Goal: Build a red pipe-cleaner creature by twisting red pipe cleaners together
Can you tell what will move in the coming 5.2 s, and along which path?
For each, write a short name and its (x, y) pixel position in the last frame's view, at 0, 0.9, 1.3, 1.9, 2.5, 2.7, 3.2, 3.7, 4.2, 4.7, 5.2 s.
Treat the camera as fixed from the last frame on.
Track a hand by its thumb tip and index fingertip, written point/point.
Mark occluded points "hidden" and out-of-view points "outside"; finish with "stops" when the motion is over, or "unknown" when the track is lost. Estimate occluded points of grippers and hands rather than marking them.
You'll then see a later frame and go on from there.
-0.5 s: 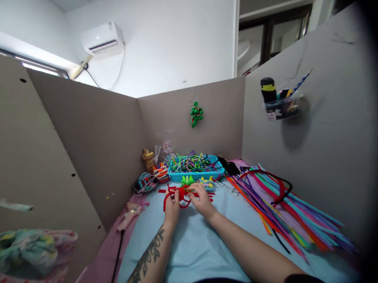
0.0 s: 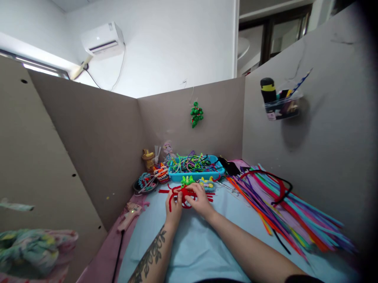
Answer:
right hand: (187, 196)/(186, 189) (188, 193)/(188, 195) (188, 196)/(189, 199) (189, 194)/(187, 196) (191, 198)/(188, 199) (192, 198)/(191, 200) (192, 192)/(192, 197) (192, 187)/(193, 198) (191, 197)/(187, 198) (187, 194)/(190, 195) (188, 194)/(191, 196)

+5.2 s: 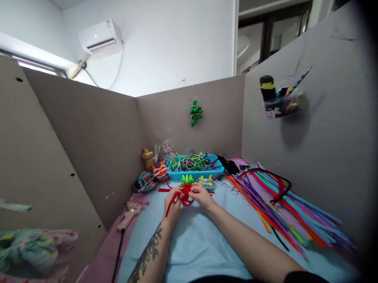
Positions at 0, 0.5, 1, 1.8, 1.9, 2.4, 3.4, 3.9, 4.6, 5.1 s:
right hand: (187, 193)/(190, 195) (190, 191)/(192, 194) (190, 189)/(192, 194) (191, 187)/(192, 191) (190, 188)/(191, 191) (190, 191)/(191, 192) (192, 186)/(192, 190) (193, 185)/(193, 188) (192, 186)/(193, 190) (191, 188)/(192, 192)

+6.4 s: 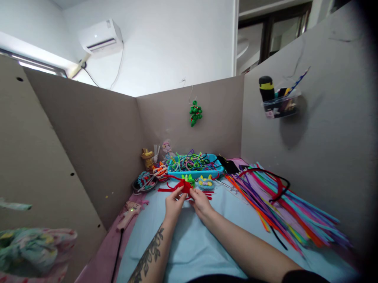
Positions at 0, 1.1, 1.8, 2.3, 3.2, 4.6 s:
right hand: (189, 188)/(190, 192) (189, 193)/(188, 194) (189, 196)/(188, 197) (189, 196)/(188, 198) (189, 190)/(189, 189) (185, 196)/(186, 197)

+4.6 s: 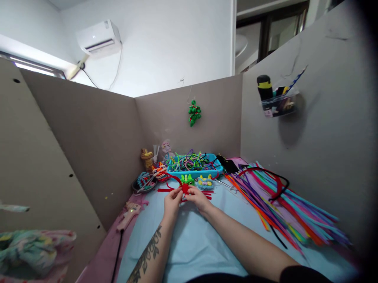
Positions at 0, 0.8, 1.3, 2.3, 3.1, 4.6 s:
right hand: (184, 196)/(186, 197) (188, 188)/(191, 195) (186, 192)/(188, 196) (189, 189)/(189, 190) (185, 193)/(185, 195) (188, 188)/(190, 193)

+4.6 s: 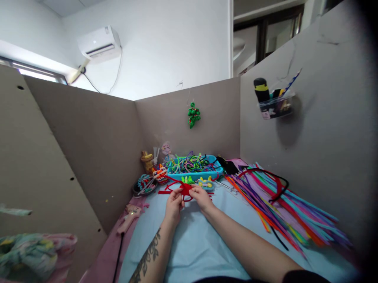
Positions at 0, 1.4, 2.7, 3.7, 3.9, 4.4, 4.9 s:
red pipe-cleaner creature: (185, 189) (186, 187) (181, 201) (185, 191) (184, 192) (174, 190) (173, 189)
right hand: (188, 190)/(190, 195) (190, 186)/(189, 188) (187, 198)/(188, 200) (189, 191)/(191, 194) (190, 190)/(190, 193) (197, 197)/(196, 195) (198, 194)/(198, 193)

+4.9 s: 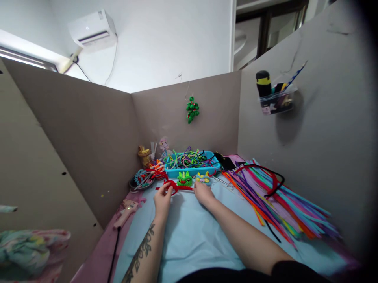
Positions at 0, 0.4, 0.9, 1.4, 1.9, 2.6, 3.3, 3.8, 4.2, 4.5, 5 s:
red pipe-cleaner creature: (170, 185) (170, 185) (170, 184) (170, 183) (170, 185) (180, 185) (183, 186) (182, 189) stops
single red pipe cleaner: (187, 188) (187, 181) (213, 168) (200, 193) (226, 161) (215, 199) stops
left hand: (173, 188)/(171, 183) (171, 186)/(169, 183) (172, 186)/(169, 181) (171, 186)/(169, 182) (171, 186)/(169, 182) (178, 189)/(176, 181) (181, 192)/(181, 184) (182, 192)/(184, 190) stops
right hand: (195, 189)/(194, 188) (195, 183)/(193, 185) (194, 177)/(193, 175) (203, 173)/(206, 171) (231, 157)/(232, 156) (189, 185)/(184, 184) (189, 187)/(189, 191) (186, 191)/(185, 194) (188, 190)/(187, 194) (188, 190)/(187, 193) (187, 193)/(186, 196)

